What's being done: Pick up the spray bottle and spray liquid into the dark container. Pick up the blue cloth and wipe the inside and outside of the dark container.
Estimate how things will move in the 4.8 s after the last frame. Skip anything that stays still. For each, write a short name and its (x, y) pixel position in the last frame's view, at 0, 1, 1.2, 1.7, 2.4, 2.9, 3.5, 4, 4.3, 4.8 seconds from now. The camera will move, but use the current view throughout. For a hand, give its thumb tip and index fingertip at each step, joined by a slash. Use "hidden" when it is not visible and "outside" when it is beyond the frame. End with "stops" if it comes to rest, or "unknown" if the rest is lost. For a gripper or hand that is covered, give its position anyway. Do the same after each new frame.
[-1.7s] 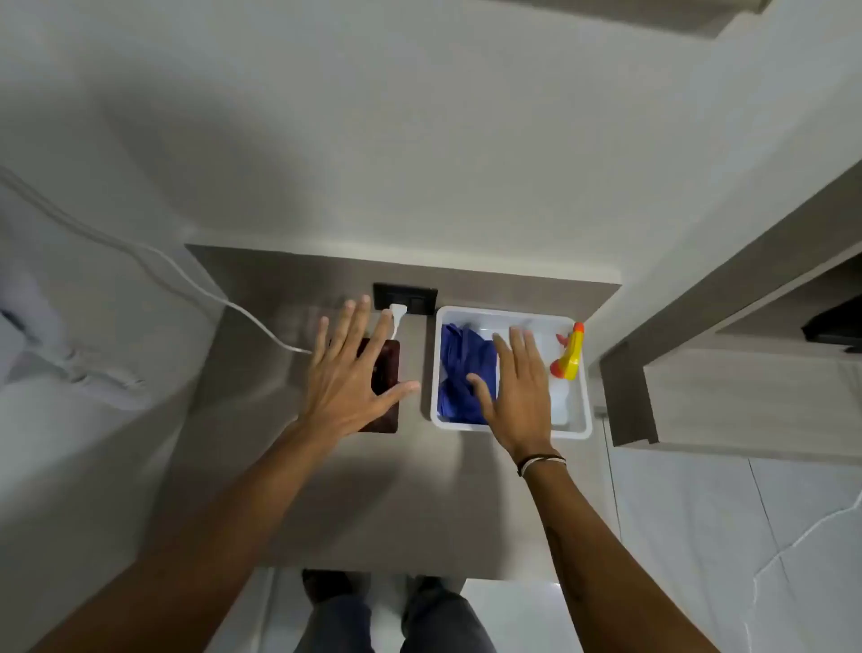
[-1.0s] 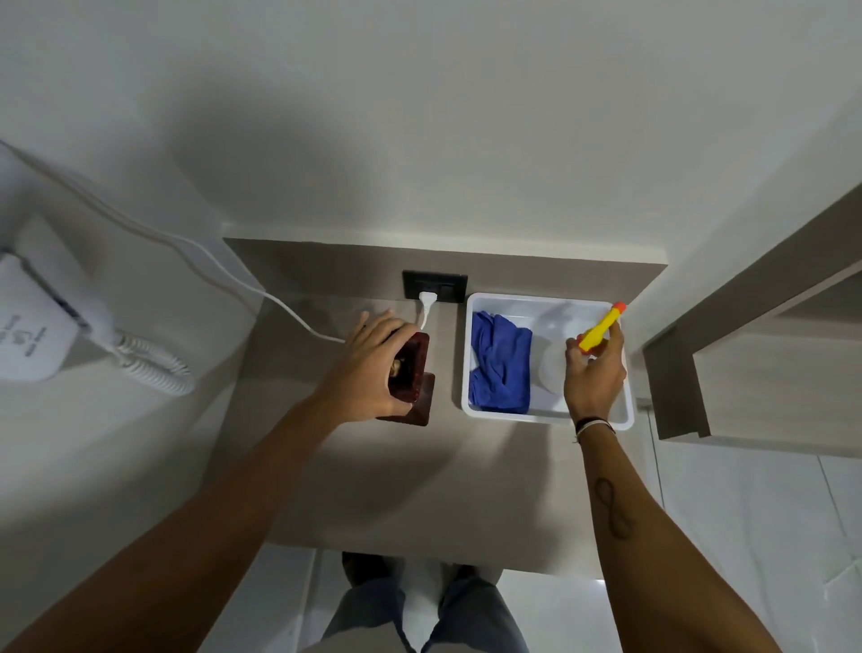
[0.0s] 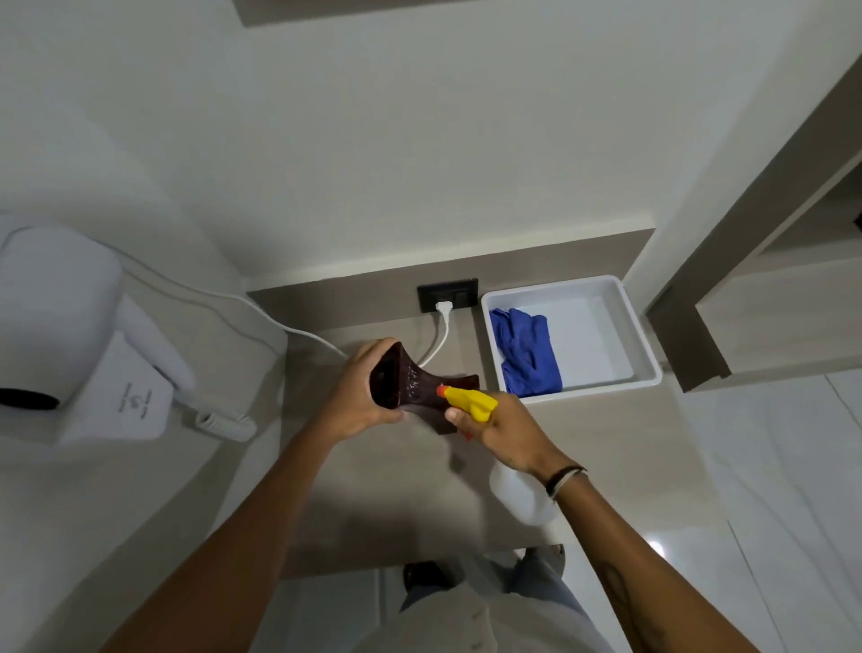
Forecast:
dark red vase-shaped container: (420, 388) (417, 411) (414, 411) (427, 414) (426, 411) (428, 418) (431, 409) (446, 389) stops
spray bottle with yellow trigger head: (504, 458) (507, 470) (502, 471) (540, 481) (519, 480) (522, 481) (574, 462) (599, 323) stops
left hand: (408, 418)/(394, 342) (403, 389)/(394, 365) (409, 437)/(400, 375) (404, 447)/(390, 371) (417, 436)/(399, 378) (415, 401)/(392, 388) (420, 393)/(399, 376) (446, 419)/(426, 352) (455, 423)/(436, 348) (458, 421)/(434, 352)
right hand: (448, 411)/(442, 388) (446, 417)/(442, 394) (438, 418)/(435, 397) (480, 430)/(497, 431) (455, 432)/(471, 431) (456, 450)/(475, 445) (527, 405)/(543, 404) (586, 307)/(599, 279) (587, 307)/(617, 285) (505, 366)/(510, 319)

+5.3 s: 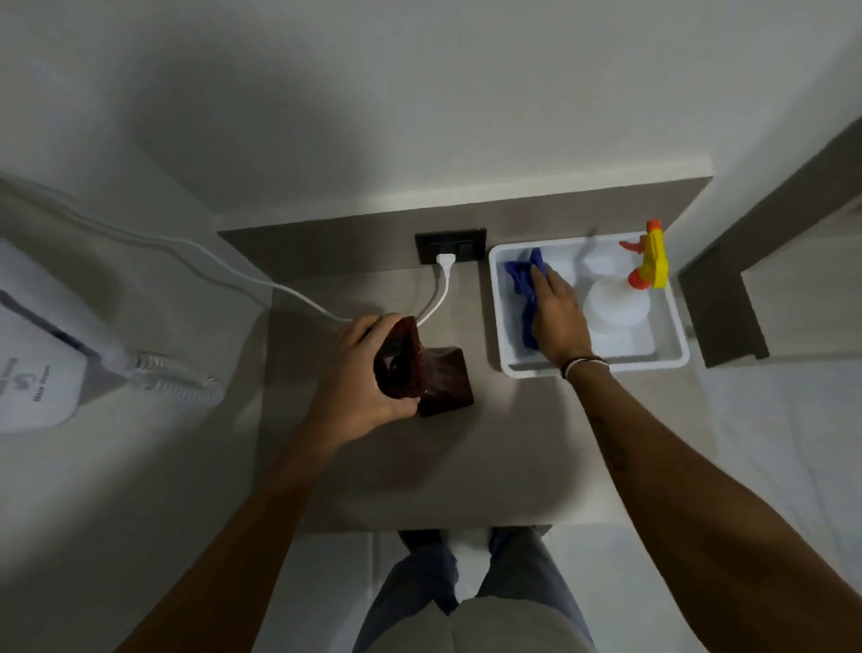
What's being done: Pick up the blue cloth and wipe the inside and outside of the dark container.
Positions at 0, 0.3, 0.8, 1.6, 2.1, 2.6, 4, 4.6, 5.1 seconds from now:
dark red vase-shaped container: (419, 369) (402, 381) (406, 386) (403, 385) (395, 393) (398, 405) (390, 398) (396, 389) (392, 395)
blue cloth: (532, 296) (467, 381) (389, 379) (407, 379) (457, 426) (357, 393) (461, 403) (397, 392) (364, 384)
left hand: (418, 405)/(404, 320) (387, 421)/(379, 335) (386, 423)/(385, 343) (377, 427)/(373, 343) (373, 395)/(367, 354) (365, 441)/(357, 381) (361, 452)/(345, 349) (359, 430)/(349, 366) (348, 431)/(341, 373)
right hand: (540, 309)/(540, 264) (482, 389)/(491, 341) (391, 423)/(398, 361) (406, 415)/(419, 358) (474, 430)/(465, 401) (385, 447)/(378, 387) (470, 402)/(478, 361) (387, 432)/(389, 367) (387, 423)/(380, 363)

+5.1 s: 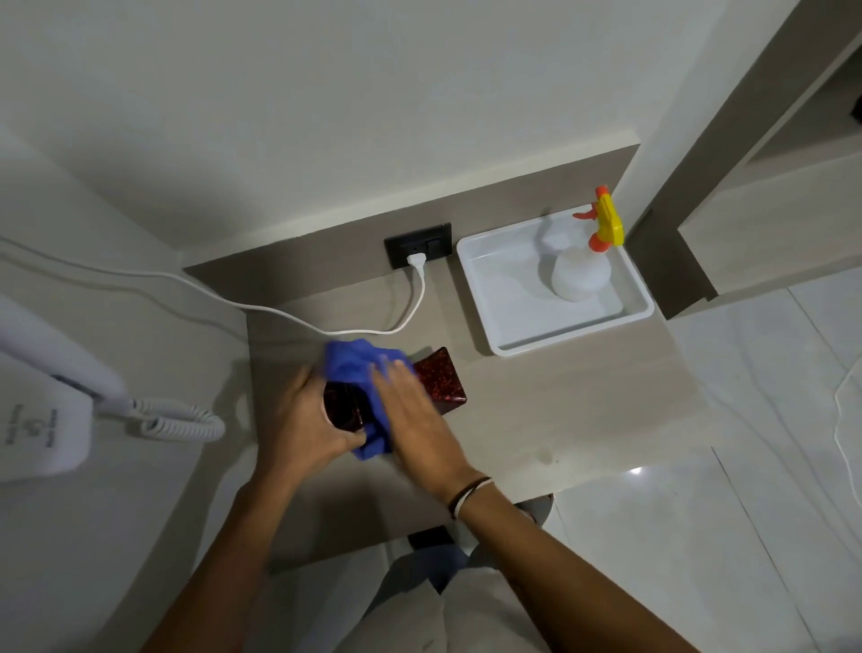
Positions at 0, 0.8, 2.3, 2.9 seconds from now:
dark red vase-shaped container: (396, 392) (387, 396) (420, 360) (421, 367)
blue cloth: (368, 386) (451, 377) (509, 257) (513, 283)
left hand: (360, 436)/(341, 382) (364, 452)/(339, 368) (428, 412)/(392, 327) (447, 345)/(390, 317)
right hand: (396, 421)/(380, 361) (460, 378)/(466, 329) (518, 291)/(513, 247) (487, 315)/(498, 273)

